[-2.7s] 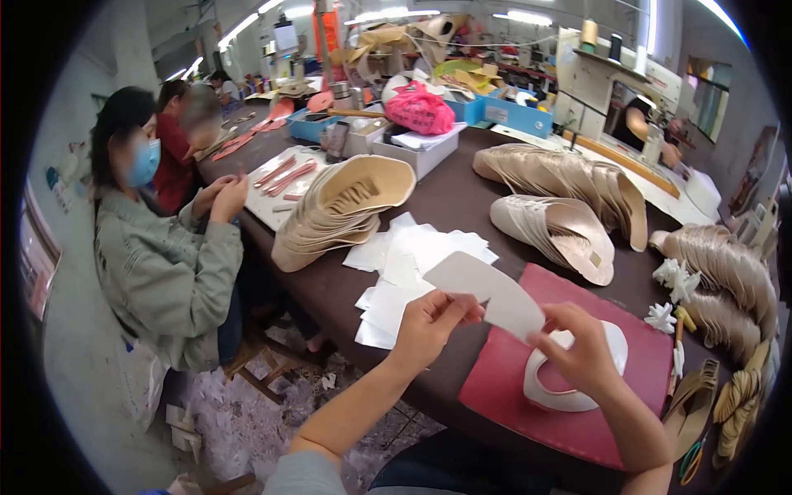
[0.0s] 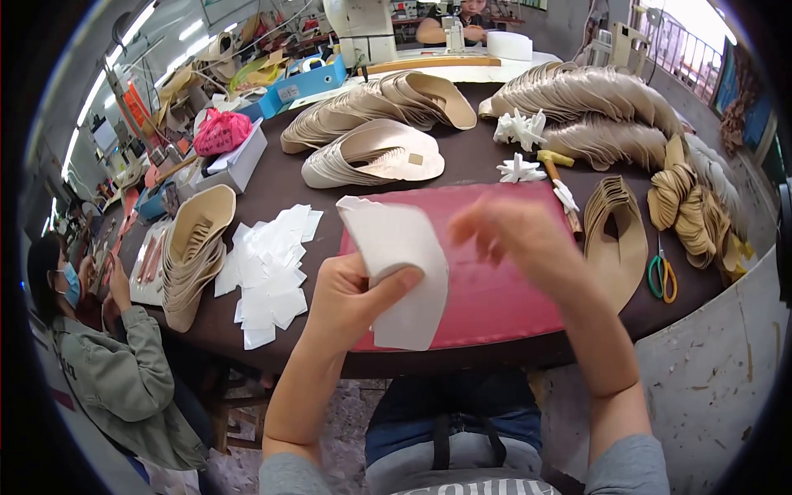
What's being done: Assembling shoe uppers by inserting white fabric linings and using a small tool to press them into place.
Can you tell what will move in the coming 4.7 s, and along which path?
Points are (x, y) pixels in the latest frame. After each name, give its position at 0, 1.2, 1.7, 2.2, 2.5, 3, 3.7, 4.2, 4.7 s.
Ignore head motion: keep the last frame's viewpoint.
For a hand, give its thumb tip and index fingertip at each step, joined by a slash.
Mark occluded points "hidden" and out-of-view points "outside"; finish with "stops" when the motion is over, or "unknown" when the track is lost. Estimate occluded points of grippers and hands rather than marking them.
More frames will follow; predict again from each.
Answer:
white satin shoe upper: (396, 266) (399, 261) (399, 295) (403, 312) (401, 338) (398, 344) (428, 238) (453, 250) (453, 250)
white fabric sheet: (398, 266) (399, 261) (398, 294) hidden hidden hidden hidden hidden hidden
small bunch of white foam strips: (564, 196) (564, 196) (564, 196) (564, 196) (564, 196) (564, 196) (557, 185) (528, 168) (518, 183)
left hand: (417, 275)/(416, 271) (360, 292)/(359, 269) (374, 286)/(381, 272) (407, 286)/(437, 269) (420, 277)/(419, 262) (429, 289)/(420, 269) (433, 314)/(445, 308) (490, 219)/(494, 199) (514, 188)/(510, 188)
right hand: (455, 245)/(446, 235) (460, 262)/(466, 267) (424, 282)/(424, 286) (460, 253)/(453, 249) (480, 274)/(474, 270) (466, 266)/(460, 277) (557, 178)/(563, 176) (533, 158)/(528, 149) (517, 181)/(514, 172)

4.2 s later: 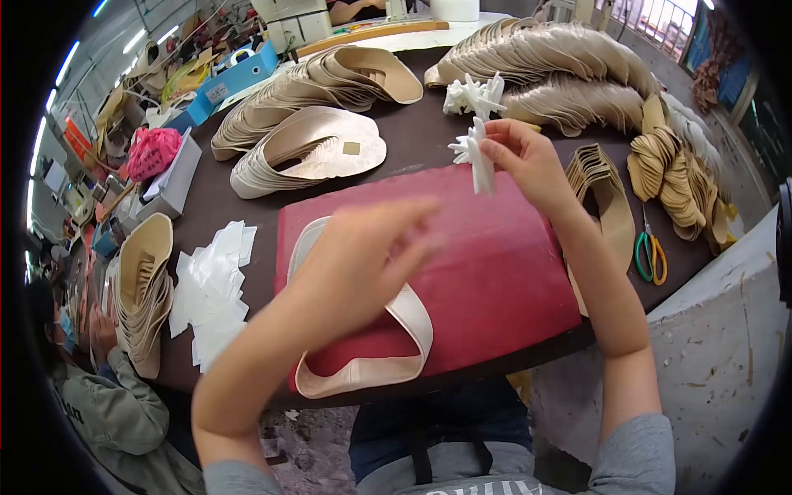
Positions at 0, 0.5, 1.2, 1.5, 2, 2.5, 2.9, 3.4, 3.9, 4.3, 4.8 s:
white satin shoe upper: (377, 319) (377, 319) (377, 319) (377, 319) (386, 346) (396, 341) (398, 333) (391, 323) (403, 312) (399, 316) (377, 332)
small bunch of white foam strips: (480, 158) (470, 180) (463, 152) stops
single white foam strip: hidden (460, 188) (410, 178) (486, 225) (386, 343) (395, 321) (397, 317) (392, 321) (387, 309) (395, 310) (372, 331)
left hand: (426, 253)/(430, 223) (461, 193)/(458, 190) (411, 191)/(408, 179) (336, 358)/(350, 310) (344, 326)/(393, 311) (377, 334)/(400, 313) (389, 343)/(394, 313) (358, 356)/(360, 331) (373, 360)/(375, 330) (376, 364)/(379, 331) (344, 343)/(342, 323)
right hand: (484, 151)/(478, 137) (464, 184)/(461, 171) (439, 171)/(434, 159) (499, 233)/(495, 207) (418, 340)/(420, 314) (416, 324)/(421, 303) (417, 320)/(426, 299) (421, 318)/(426, 303) (399, 334)/(389, 331) (399, 336)/(387, 333) (401, 317)/(397, 299)

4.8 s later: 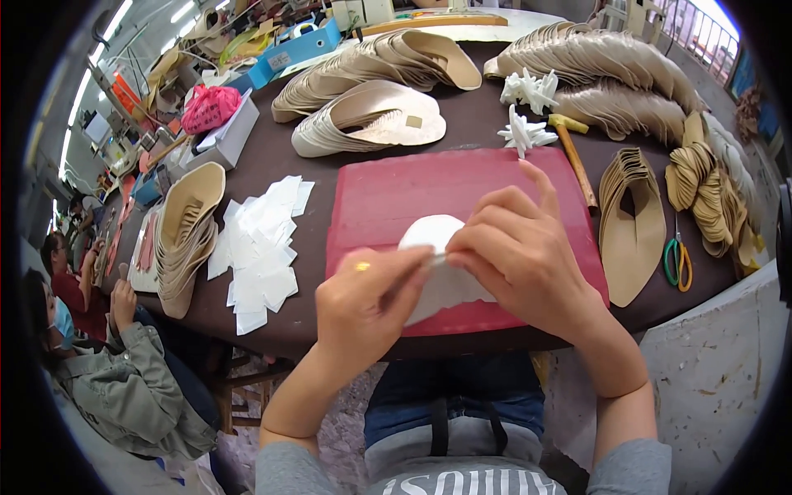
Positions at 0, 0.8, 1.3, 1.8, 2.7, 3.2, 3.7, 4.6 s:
white satin shoe upper: (439, 266) (420, 265) (477, 260) (470, 243) (489, 182) (489, 182) (489, 182) (500, 184)
single white foam strip: (438, 260) (465, 258) hidden hidden hidden hidden hidden hidden
tan shoe lining: hidden hidden (637, 219) (636, 230) (635, 229) (483, 273) (485, 278) (480, 270)
left hand: (406, 272)/(410, 248) (439, 286)/(455, 266) (458, 218)/(478, 170) (510, 326)/(517, 313) (587, 192)/(579, 196) (443, 291)/(420, 259) (448, 295)/(429, 268) (505, 354)/(518, 311)
right hand: (466, 251)/(467, 231) (504, 230)/(501, 216) (576, 291)/(580, 281) (625, 302)/(626, 293) (676, 238)/(678, 228) (533, 289)/(532, 269) (535, 294)/(533, 279) (549, 252)/(544, 233)

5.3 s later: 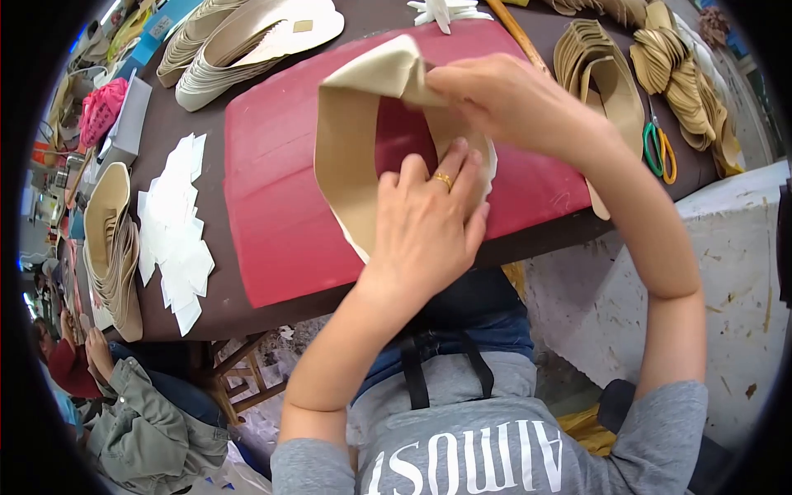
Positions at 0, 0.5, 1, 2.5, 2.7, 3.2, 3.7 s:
white satin shoe upper: (384, 74) (397, 143) (398, 125) (442, 114) (449, 106) (451, 91) (507, 98)
tan shoe lining: (365, 167) (378, 179) (405, 125) (485, 67) (498, 59) (526, 76) hidden
left hand: (466, 213)/(460, 158) (473, 200)/(469, 155) (471, 200)/(469, 159) (523, 125)/(510, 99) (518, 111)/(508, 104) (482, 128)/(475, 122) (492, 129)/(492, 113)
right hand: (470, 94)/(463, 76) (490, 116)/(487, 102) (500, 83)/(483, 67) (543, 87)/(546, 78) (541, 80)/(554, 72) (517, 109)/(544, 107) (547, 106)/(559, 109)

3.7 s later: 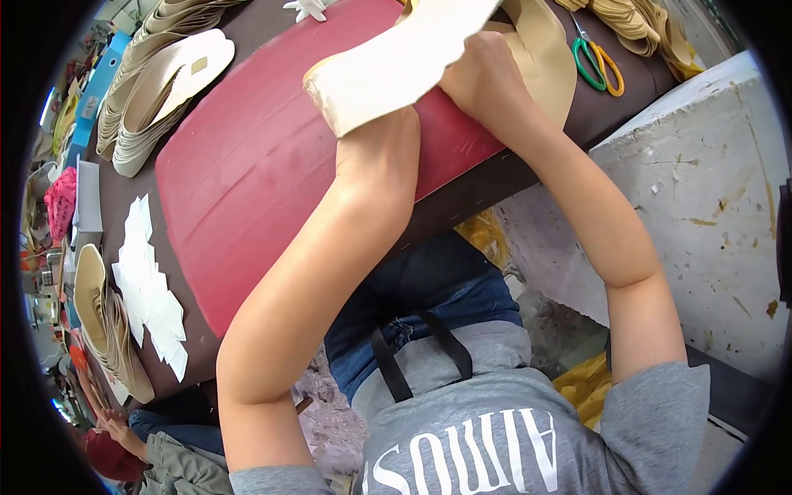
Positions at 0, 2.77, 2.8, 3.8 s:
white satin shoe upper: (390, 68) (233, 202) (234, 200) (222, 228)
tan shoe lining: hidden (268, 203) (268, 201) (231, 268)
left hand: (383, 104)/(379, 89) (298, 266)/(283, 234) (297, 269)/(283, 237) (211, 247)/(207, 233)
right hand: (436, 60)/(453, 58) (344, 207)/(308, 198) (347, 214)/(308, 203) (270, 185)/(256, 170)

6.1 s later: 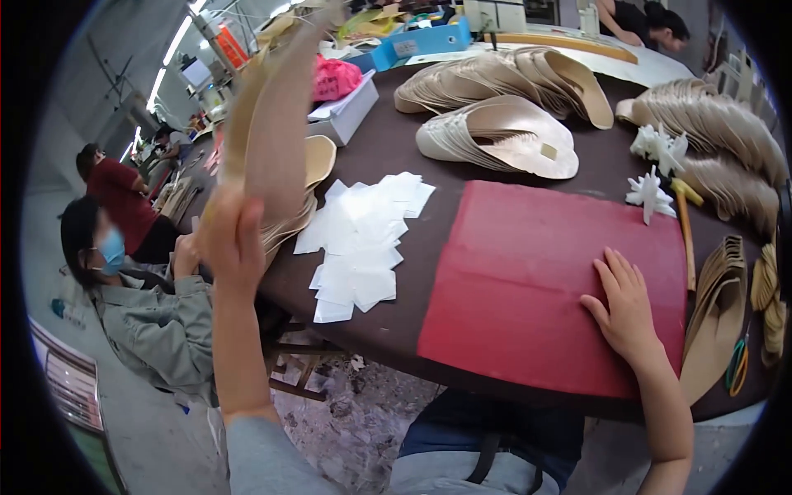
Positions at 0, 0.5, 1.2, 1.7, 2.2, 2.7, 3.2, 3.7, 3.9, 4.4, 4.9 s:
white satin shoe upper: (282, 124) (276, 193) hidden hidden hidden hidden hidden hidden hidden hidden hidden
tan shoe lining: (245, 111) (279, 175) hidden hidden hidden hidden hidden hidden hidden hidden hidden
stack of lined shoe uppers: (303, 192) (303, 192) (269, 189) (305, 71) (640, 31) (580, 52) (581, 69) stops
white satin shoe upper: hidden hidden hidden (497, 143) (497, 143) (497, 143) (497, 143) (507, 122) (563, 93) (535, 292) (535, 292)
white fabric sheet: hidden hidden hidden hidden hidden hidden hidden hidden hidden (364, 281) (349, 307)
left hand: (257, 205)/(256, 190) (273, 214)/(262, 206) (266, 254)/(257, 219) (273, 170)/(262, 133) (587, 53)/(587, 36) (549, 77)/(558, 58) (452, 192)/(463, 159) (490, 189)/(494, 159) (427, 182)/(433, 150) (345, 305)/(338, 280) (332, 314)/(325, 296)
right hand: (585, 298)/(596, 264) (582, 286)/(589, 254) (536, 250)/(526, 227) (569, 313)/(565, 289) (573, 330)/(563, 303) (574, 331)/(561, 308) (555, 229)/(549, 205) (551, 108)/(554, 103) (601, 56)/(595, 49) (402, 263)/(395, 255) (364, 303)/(360, 290)

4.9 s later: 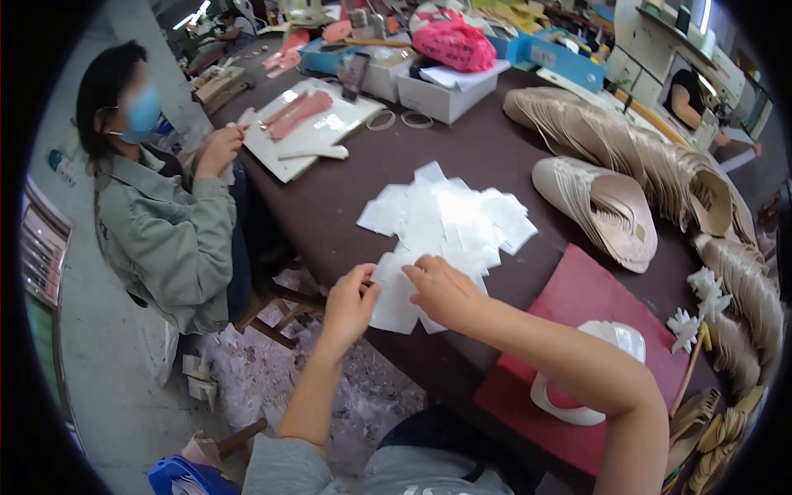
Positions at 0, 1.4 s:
white fabric sheet: (396, 293) (566, 342)
left hand: (375, 294)/(374, 270) (524, 361)/(528, 331)
right hand: (417, 297)/(419, 283) (607, 311)/(612, 292)

